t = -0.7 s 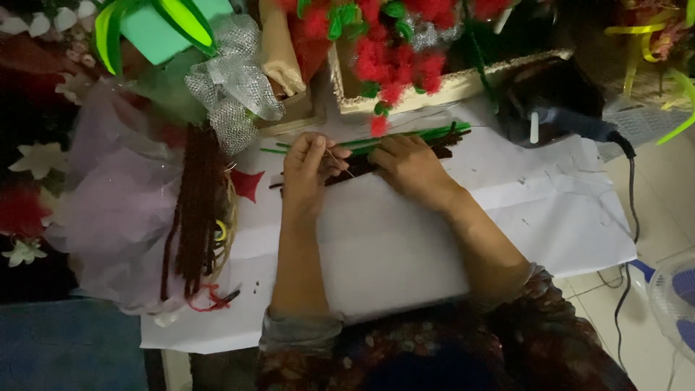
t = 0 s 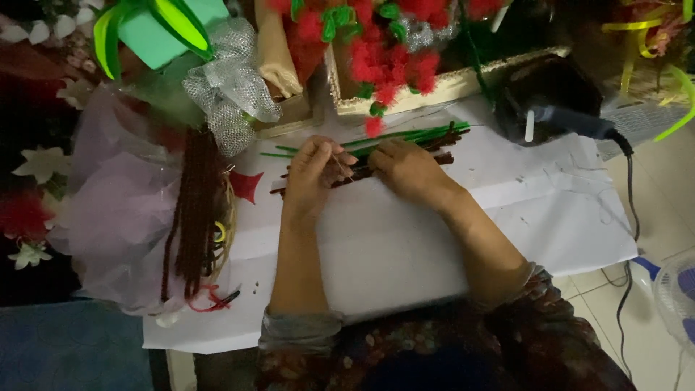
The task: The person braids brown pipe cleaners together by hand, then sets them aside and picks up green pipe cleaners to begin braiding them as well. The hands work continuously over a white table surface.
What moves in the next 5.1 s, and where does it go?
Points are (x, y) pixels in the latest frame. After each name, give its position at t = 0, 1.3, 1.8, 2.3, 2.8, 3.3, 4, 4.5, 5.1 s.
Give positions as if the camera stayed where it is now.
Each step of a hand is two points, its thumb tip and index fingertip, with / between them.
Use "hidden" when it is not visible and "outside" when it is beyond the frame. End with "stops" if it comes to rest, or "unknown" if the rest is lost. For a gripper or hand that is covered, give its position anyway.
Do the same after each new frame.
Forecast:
brown pipe cleaner: hidden (389, 143) (376, 159) (391, 188) (388, 183) (374, 207) (373, 221) (379, 226) (362, 237)
thin metal wire: (342, 165) (346, 163) (351, 163) (358, 167) (359, 159) (369, 143) (369, 140) (373, 141) (381, 152)
left hand: (327, 142)/(336, 148) (337, 144)/(346, 150) (313, 135)/(322, 131) (329, 137)/(335, 146) (341, 144)/(343, 148) (342, 145)/(335, 135) (333, 140)/(340, 143) (336, 141)/(337, 147) (348, 150)/(352, 156)
right hand: (375, 167)/(376, 162) (385, 145)/(386, 134) (383, 161)/(380, 157) (371, 173)/(371, 170) (370, 168)/(366, 165) (385, 149)/(377, 145) (386, 151)/(376, 146) (390, 152)/(381, 147) (360, 174)/(350, 157)

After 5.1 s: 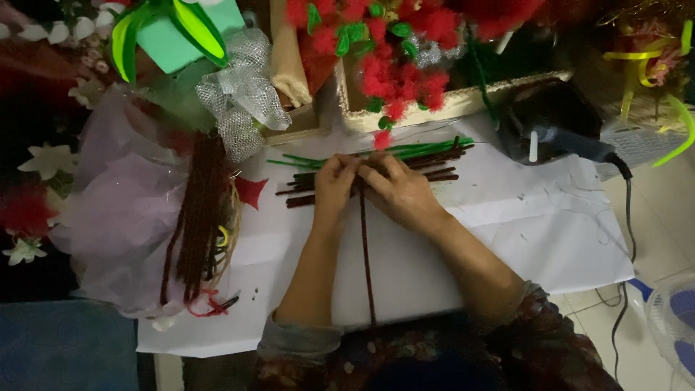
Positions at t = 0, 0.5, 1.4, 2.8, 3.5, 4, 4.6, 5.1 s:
brown pipe cleaner: (366, 248) (404, 240) (411, 238) (400, 223) (448, 120) (423, 123) (398, 235) (400, 162)
thin metal wire: (389, 164) (399, 169) (399, 171) (418, 184) stops
left hand: (355, 161)/(359, 166) (366, 161)/(368, 164) (363, 161)/(365, 161) (368, 164)/(367, 172) (370, 167)/(371, 168) (375, 163)/(368, 169) (372, 164)/(371, 165) (369, 167)/(368, 167)
right hand: (367, 185)/(358, 168) (375, 172)/(370, 166) (375, 166)/(370, 163) (384, 169)/(384, 174) (383, 163)/(389, 163) (383, 160)/(395, 167) (383, 164)/(385, 172) (380, 171)/(388, 176)

